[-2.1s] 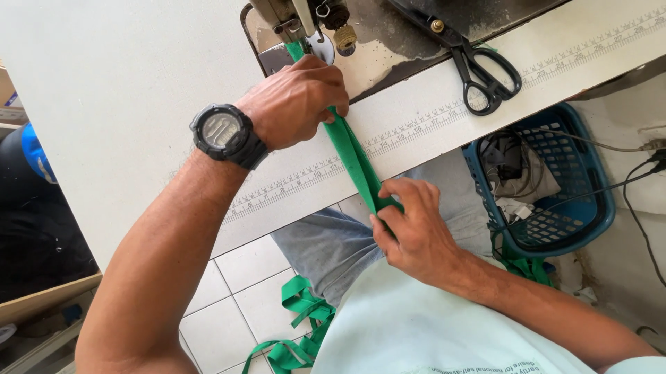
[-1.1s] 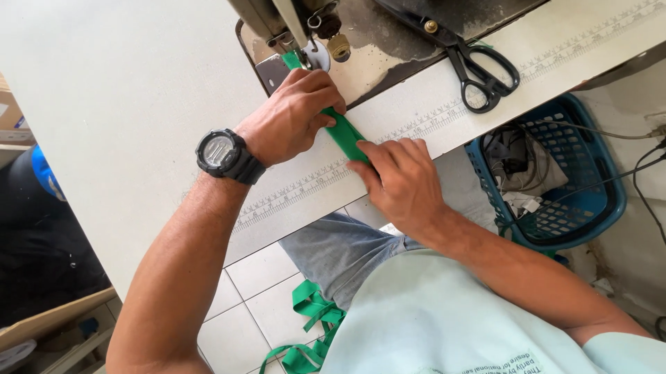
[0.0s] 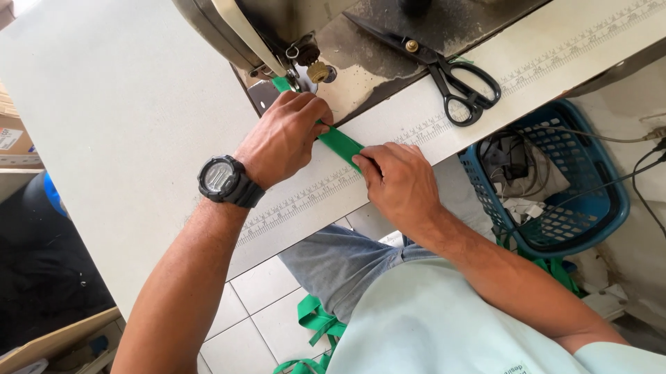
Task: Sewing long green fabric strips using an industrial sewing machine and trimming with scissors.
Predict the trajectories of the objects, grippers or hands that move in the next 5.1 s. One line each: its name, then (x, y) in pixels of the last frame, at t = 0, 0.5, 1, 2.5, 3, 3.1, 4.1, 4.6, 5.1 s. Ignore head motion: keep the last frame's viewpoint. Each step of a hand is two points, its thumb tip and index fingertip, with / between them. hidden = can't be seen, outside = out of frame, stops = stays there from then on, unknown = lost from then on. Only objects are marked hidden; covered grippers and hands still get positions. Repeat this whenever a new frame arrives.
long green fabric strip: (341, 145) (342, 141) (337, 140) (329, 127) (330, 129) (328, 127) (328, 172) (323, 182) (322, 151)
left hand: (328, 127)/(328, 122) (325, 123)/(328, 123) (323, 121)/(323, 125) (311, 112)/(315, 109) (308, 112)/(316, 108) (307, 112)/(315, 105) (346, 206)/(313, 187) (345, 247)/(309, 234) (352, 163)/(307, 167)
right hand: (357, 157)/(360, 154) (358, 156)/(360, 152) (337, 154)/(349, 135) (344, 145)/(351, 149) (347, 145)/(352, 152) (344, 146)/(347, 152) (362, 239)/(344, 195) (315, 120)/(291, 119) (316, 127)/(299, 131)

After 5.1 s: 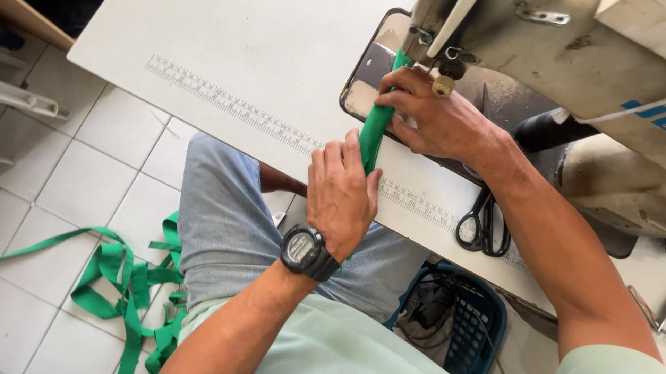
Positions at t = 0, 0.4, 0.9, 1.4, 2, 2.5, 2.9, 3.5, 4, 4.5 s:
long green fabric strip: (373, 135) (352, 130) (358, 128) (363, 126) (365, 123) (370, 117) (372, 118) (382, 153) (386, 154) (379, 150)
left hand: (377, 168)/(352, 128) (337, 149)/(340, 134) (346, 136)/(355, 123) (348, 129)/(354, 109) (366, 122)/(355, 115) (375, 119)/(367, 104) (369, 117)/(371, 110) (376, 133)/(374, 140) (381, 139)/(378, 147) (370, 143)/(376, 143)
right hand: (390, 116)/(378, 103) (387, 112)/(377, 105) (394, 110)/(384, 98) (398, 97)/(390, 84) (397, 96)/(386, 89) (411, 95)/(388, 90) (409, 100)/(390, 89) (398, 109)/(401, 103) (415, 110)/(401, 102) (400, 106)/(405, 106)

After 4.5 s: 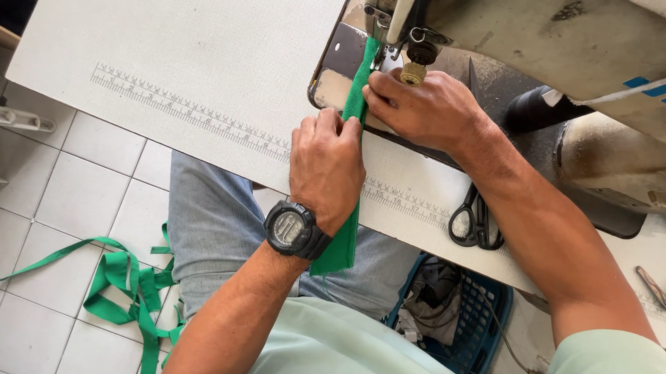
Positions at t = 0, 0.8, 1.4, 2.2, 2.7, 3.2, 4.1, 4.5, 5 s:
long green fabric strip: (356, 145) (362, 144) (352, 117) (348, 141) (352, 141) (352, 135) (348, 139) (347, 140) (359, 117)
left hand: (344, 139)/(350, 139) (358, 137)/(361, 130) (345, 140)/(351, 121) (341, 124)/(356, 114) outside outside (363, 67)/(374, 43) (368, 26)/(383, 33) (366, 19)/(391, 29)
right hand: (375, 95)/(381, 94) (393, 97)/(375, 91) (403, 102)/(407, 97) (349, 130)/(361, 129) (338, 129)/(353, 140) (339, 132)/(354, 138) (335, 139)/(348, 117) (320, 133)/(348, 123) (353, 123)/(354, 129)

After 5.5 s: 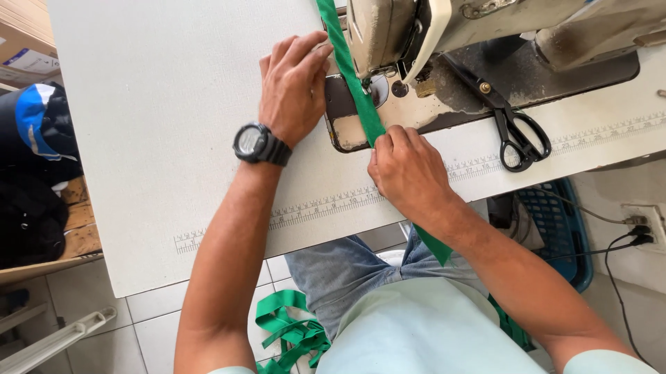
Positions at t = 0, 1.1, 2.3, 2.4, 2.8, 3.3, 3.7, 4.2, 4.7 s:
long green fabric strip: (376, 137) (376, 134) (377, 132) (376, 135) (373, 136) (397, 168) (402, 170) (389, 182) (394, 183)
left hand: (328, 65)/(337, 46) (347, 13)/(325, 12) (349, 27)/outside (346, 22)/outside (348, 101)/(353, 89) (381, 140)/(375, 125) (416, 189)/(386, 164) (422, 246)/(420, 262) (426, 263)/(426, 275)
right hand: (379, 148)/(386, 154) (383, 162)/(385, 162) (391, 161)/(386, 165) (390, 164)/(385, 166) (377, 162)/(379, 154) (411, 207)/(415, 200) (423, 205)/(429, 185) (422, 235)/(418, 223) (422, 197)/(415, 190)

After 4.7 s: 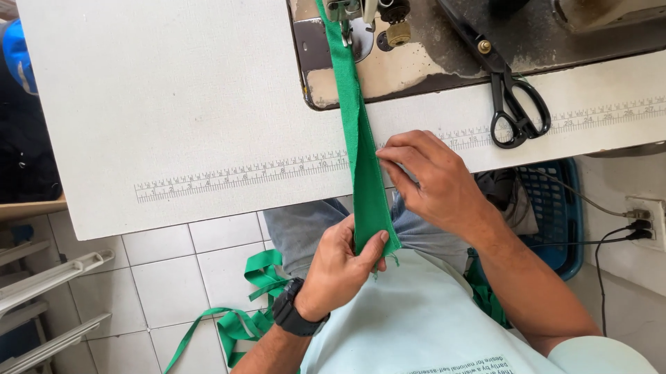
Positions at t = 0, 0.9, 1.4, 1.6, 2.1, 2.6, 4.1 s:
left hand: (383, 232)/(382, 244) (316, 156)/(338, 142) (363, 210)/(327, 214) (373, 226)/(346, 225) (380, 233)/(365, 247) (381, 229)/(362, 220) (337, 66)/(361, 82)
right hand: (387, 161)/(379, 153) (377, 196)/(358, 194) (374, 197)/(361, 190) (375, 197)/(363, 190) (368, 186)/(374, 171) (355, 166)/(368, 168) (355, 165)/(371, 167)

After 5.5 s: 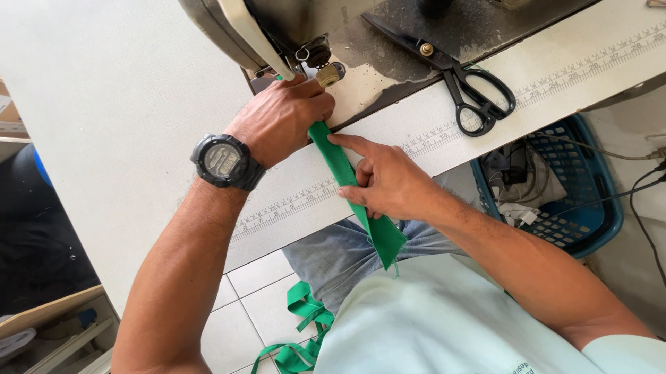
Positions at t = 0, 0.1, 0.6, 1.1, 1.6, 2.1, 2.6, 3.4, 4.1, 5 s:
left hand: (319, 120)/(322, 118) (320, 118)/(322, 117) (327, 116)/(325, 116) (316, 115)/(299, 107) (316, 114)/(311, 103) (319, 127)/(309, 107) (321, 134)/(315, 113) (305, 116)/(316, 105) (321, 119)/(308, 118) (283, 116)/(277, 99)
right hand: (346, 194)/(330, 143) (346, 194)/(330, 143) (346, 195)/(331, 143) (343, 195)/(330, 141) (340, 196)/(331, 141) (340, 195)/(331, 142) (341, 194)/(332, 143) (341, 193)/(333, 140) (345, 194)/(330, 148) (309, 140)/(314, 122)

